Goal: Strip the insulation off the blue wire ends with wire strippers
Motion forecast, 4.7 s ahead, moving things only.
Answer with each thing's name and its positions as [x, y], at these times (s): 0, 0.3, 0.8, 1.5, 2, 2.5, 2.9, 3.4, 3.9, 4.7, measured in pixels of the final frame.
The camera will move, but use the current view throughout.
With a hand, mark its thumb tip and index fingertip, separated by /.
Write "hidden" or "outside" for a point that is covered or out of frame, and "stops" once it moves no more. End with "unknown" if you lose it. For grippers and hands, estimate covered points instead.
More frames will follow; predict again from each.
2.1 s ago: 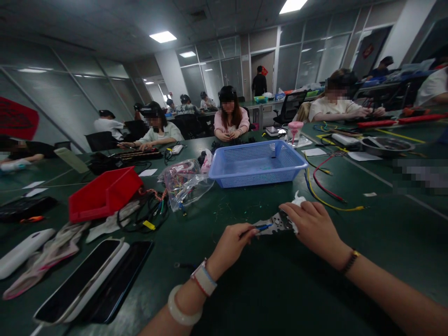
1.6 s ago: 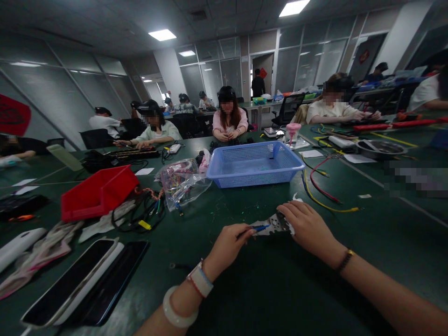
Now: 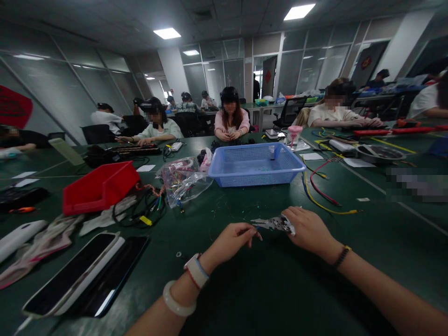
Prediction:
blue wire: [254, 225] [256, 226] [259, 228] hidden hidden hidden hidden hidden [238, 265] [237, 260]
left hand: [256, 229]/[261, 237] [256, 230]/[261, 239] [258, 231]/[261, 240] [258, 230]/[261, 240] [260, 230]/[262, 242] [261, 230]/[262, 242] [262, 231]/[263, 243] [259, 230]/[262, 241] [257, 245]/[267, 247] [260, 238]/[263, 241]
right hand: [288, 224]/[284, 221] [286, 226]/[282, 223] [290, 222]/[283, 213] [289, 228]/[280, 221] [292, 223]/[278, 210] [290, 222]/[279, 214] [291, 222]/[278, 212] [295, 221]/[279, 209] [294, 219]/[276, 202] [297, 224]/[279, 196]

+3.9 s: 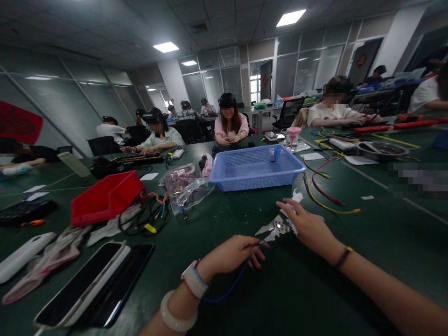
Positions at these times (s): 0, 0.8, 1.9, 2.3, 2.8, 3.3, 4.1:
blue wire: [242, 271] [241, 265] [251, 277] [253, 285] [254, 287] stops
wire strippers with white-wrapped handles: [288, 223] [288, 220] [291, 214] [289, 220] [287, 223] [289, 220] [291, 220]
left hand: [261, 249]/[271, 251] [263, 242]/[266, 245] [264, 235]/[269, 239] [268, 241]/[275, 245] [269, 244]/[278, 247] [270, 245]/[279, 245] [268, 240]/[278, 250]
right hand: [297, 221]/[278, 204] [300, 226]/[280, 198] [299, 222]/[284, 196] [299, 225]/[280, 199] [295, 229]/[279, 199] [296, 220]/[286, 209] [298, 222]/[282, 206]

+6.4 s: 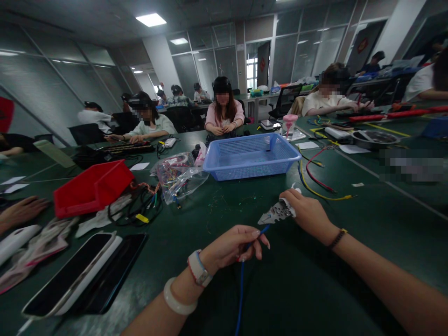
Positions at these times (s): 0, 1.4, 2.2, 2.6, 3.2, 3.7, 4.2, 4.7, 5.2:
blue wire: [242, 271] [230, 251] [231, 253] [232, 251] [232, 250] [232, 251] [224, 243] [220, 251] [223, 252]
wire strippers with white-wrapped handles: [286, 208] [286, 208] [287, 210] [299, 173] [297, 146] [284, 212] [275, 205] [268, 185] [276, 194]
left hand: [262, 233]/[268, 246] [239, 212]/[246, 216] [240, 210]/[246, 216] [239, 210]/[246, 215] [239, 210]/[247, 215] [239, 210]/[246, 215] [225, 202]/[227, 208] [227, 209]/[229, 214] [232, 210]/[235, 218]
right hand: [289, 204]/[281, 200] [294, 200]/[280, 197] [293, 201]/[282, 199] [306, 172]/[300, 169] [306, 148]/[301, 147] [298, 209]/[285, 206] [265, 212]/[262, 211] [257, 189]/[257, 187] [269, 201]/[267, 199]

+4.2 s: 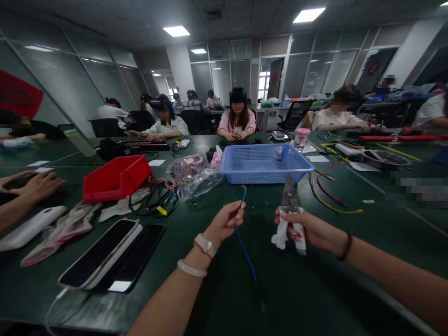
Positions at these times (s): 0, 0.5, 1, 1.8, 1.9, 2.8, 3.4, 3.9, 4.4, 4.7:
blue wire: [241, 241] [238, 247] [240, 249] [241, 250] [240, 253] [240, 251] [240, 247] [240, 245] [243, 246] [244, 240]
wire strippers with white-wrapped handles: [290, 211] [282, 192] [290, 201] [310, 204] [312, 207] [302, 208] [308, 219] [298, 217] [300, 223] [304, 221]
left hand: [243, 203]/[245, 209] [245, 209]/[247, 214] [250, 211]/[252, 219] [255, 215]/[258, 225] [257, 218]/[260, 229] [257, 221]/[259, 231] [255, 220]/[258, 231] [254, 217]/[257, 228] [255, 211]/[258, 215] [268, 209]/[268, 210]
right hand: [280, 216]/[276, 216] [272, 194]/[271, 193] [283, 206]/[280, 205] [297, 209]/[295, 204] [298, 210]/[295, 205] [289, 209]/[287, 206] [290, 215]/[287, 213] [286, 216]/[282, 213] [287, 221]/[281, 217] [294, 219]/[287, 213]

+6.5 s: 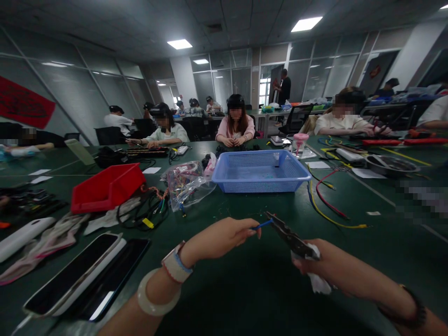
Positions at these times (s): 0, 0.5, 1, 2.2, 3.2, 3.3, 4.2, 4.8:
blue wire: [258, 227] [255, 228] [252, 227] [255, 242] [252, 228] [253, 229] [247, 228] [255, 241]
wire strippers with white-wrapped handles: [305, 250] [294, 266] [291, 258] [303, 254] [296, 258] [295, 258] [293, 240] [291, 230]
left hand: [254, 232]/[262, 239] [252, 232]/[258, 239] [252, 227]/[257, 238] [254, 248]/[256, 261] [246, 234]/[249, 238] [247, 235]/[248, 235] [245, 232]/[249, 235] [250, 245]/[255, 248]
right hand: [295, 262]/[298, 268] [289, 284]/[286, 293] [282, 265]/[273, 272] [294, 269]/[300, 276] [292, 265]/[277, 267] [289, 264]/[274, 267] unknown

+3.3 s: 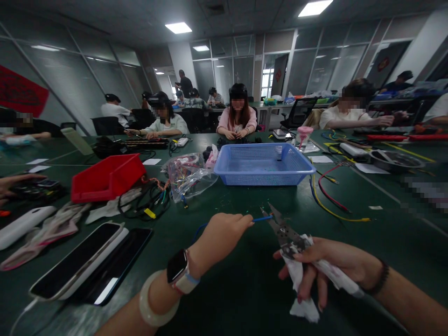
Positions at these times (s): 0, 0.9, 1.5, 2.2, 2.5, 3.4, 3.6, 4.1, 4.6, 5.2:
blue wire: [256, 220] [250, 220] [258, 233] [258, 233] [258, 234] stops
wire strippers with white-wrapped handles: [298, 249] [295, 232] [294, 223] [292, 227] stops
left hand: [251, 226]/[251, 227] [248, 224]/[251, 227] [253, 236]/[257, 239] [252, 236]/[257, 238] [252, 237]/[256, 240] [251, 238]/[255, 245] [252, 239]/[254, 246] [252, 240]/[255, 248] [251, 238]/[255, 244] [253, 244]/[256, 242]

